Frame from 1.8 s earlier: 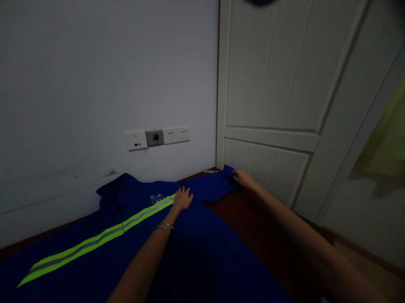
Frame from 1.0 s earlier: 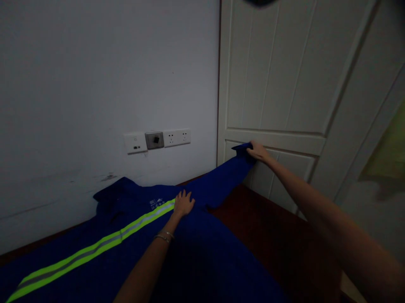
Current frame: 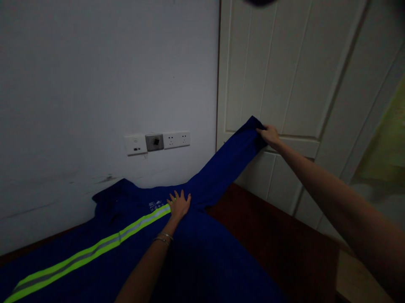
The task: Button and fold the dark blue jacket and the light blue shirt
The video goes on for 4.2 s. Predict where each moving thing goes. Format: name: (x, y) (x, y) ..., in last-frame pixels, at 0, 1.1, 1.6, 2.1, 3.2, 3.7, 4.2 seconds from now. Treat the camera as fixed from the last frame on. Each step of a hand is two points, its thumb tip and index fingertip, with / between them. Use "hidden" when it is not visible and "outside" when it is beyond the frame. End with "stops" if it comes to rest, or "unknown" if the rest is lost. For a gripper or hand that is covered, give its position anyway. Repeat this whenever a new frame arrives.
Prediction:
dark blue jacket with reflective stripe: (150, 268) (149, 278) (148, 278) (146, 281) (148, 284) stops
left hand: (189, 195)/(182, 190) (209, 208)/(203, 203) (206, 201)/(202, 198) (207, 198)/(203, 196) (204, 195)/(202, 202) (147, 211)/(144, 220) outside
right hand: (257, 130)/(256, 130) (238, 142)/(239, 142) (254, 211)/(261, 214) unknown

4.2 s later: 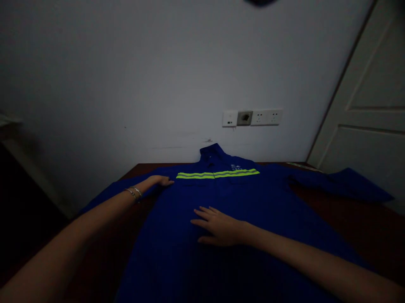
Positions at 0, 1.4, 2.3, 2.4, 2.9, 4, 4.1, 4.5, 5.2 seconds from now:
dark blue jacket with reflective stripe: (216, 214) (217, 204) (217, 193) (217, 193) (217, 191) (213, 192) (213, 192) (216, 193) (216, 191)
left hand: (175, 181)/(171, 181) (192, 165)/(191, 165) (206, 157)/(206, 158) (206, 156)/(206, 157) (201, 160)/(201, 161) (199, 160)/(198, 162) (199, 160)/(198, 162) (199, 158)/(197, 161) (198, 157)/(195, 161)
right hand: (202, 246)/(191, 223) (225, 171)/(222, 168) (225, 147)/(221, 146) (225, 149)/(221, 148) (221, 155)/(219, 154) (215, 157)/(213, 153) (218, 155)/(217, 151) (236, 160)/(236, 157) (227, 150)/(228, 149)

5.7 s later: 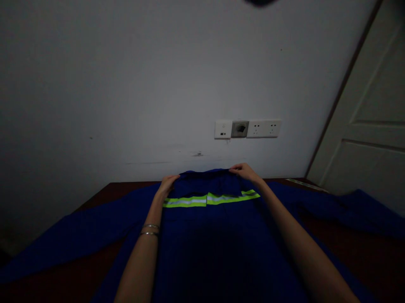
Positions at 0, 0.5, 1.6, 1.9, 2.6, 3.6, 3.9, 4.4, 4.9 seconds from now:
left hand: (181, 176)/(181, 178) (180, 177)/(180, 178) (192, 176)/(191, 177) (192, 179)/(190, 180) (203, 184)/(203, 177) (197, 181)/(197, 180) (197, 177)/(197, 178) (194, 175)/(195, 175) (191, 176)/(190, 177)
right hand: (230, 171)/(229, 172) (237, 173)/(236, 173) (232, 175)/(231, 175) (232, 175)/(231, 176) (232, 167)/(231, 168) (235, 170)/(231, 167) (218, 175)/(215, 172) (223, 180)/(218, 178) (226, 178)/(225, 178)

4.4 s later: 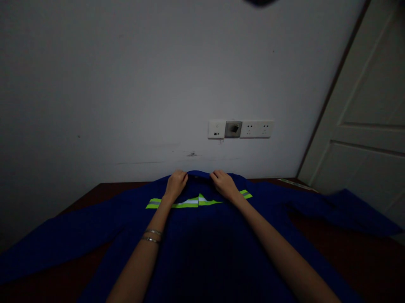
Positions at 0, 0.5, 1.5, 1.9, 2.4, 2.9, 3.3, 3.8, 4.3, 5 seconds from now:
left hand: (187, 175)/(188, 175) (183, 176)/(183, 177) (185, 166)/(184, 169) (185, 164)/(184, 167) (184, 165)/(183, 168) (184, 164)/(183, 166) (182, 163)/(183, 163) (183, 164)/(183, 164) (204, 171)/(201, 171) (218, 187)/(216, 186)
right hand: (216, 180)/(211, 178) (219, 178)/(219, 178) (178, 188)/(178, 189) (183, 195)/(184, 187) (212, 175)/(212, 171) (218, 173)/(216, 167) (223, 173)/(221, 169) (209, 176)/(210, 168) (213, 165)/(211, 164) (218, 163)/(216, 164)

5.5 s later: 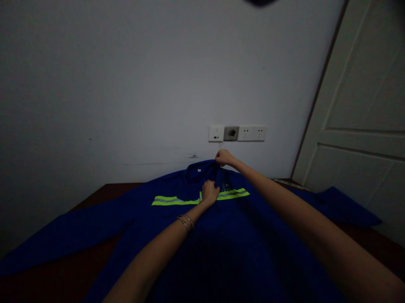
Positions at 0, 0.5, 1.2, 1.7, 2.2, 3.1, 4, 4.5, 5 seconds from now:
left hand: (218, 187)/(215, 186) (203, 172)/(199, 166) (191, 174)/(189, 168) (184, 164)/(185, 166) unknown
right hand: (218, 162)/(216, 163) (217, 163)/(215, 161) (219, 162)/(217, 160) (220, 163)/(217, 161) (217, 171)/(216, 165) (187, 170)/(190, 174) (184, 176)/(187, 173) (185, 178)/(186, 176) (194, 184)/(193, 183)

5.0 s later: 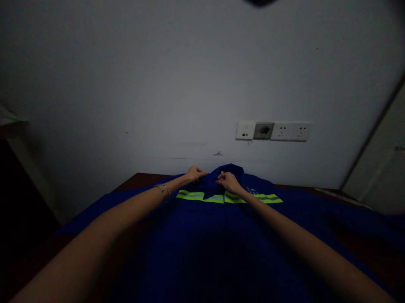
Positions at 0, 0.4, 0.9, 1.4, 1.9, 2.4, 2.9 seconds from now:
left hand: (207, 174)/(204, 177) (208, 177)/(206, 179) (215, 177)/(212, 173) (211, 175)/(209, 176) (211, 167)/(210, 170) (215, 172)/(215, 170) (219, 193)/(221, 192)
right hand: (217, 182)/(217, 180) (215, 184)/(215, 182) (225, 188)/(223, 187) (239, 172)/(239, 170) (243, 167)/(243, 167) (235, 167)/(236, 167) (231, 192)/(227, 189)

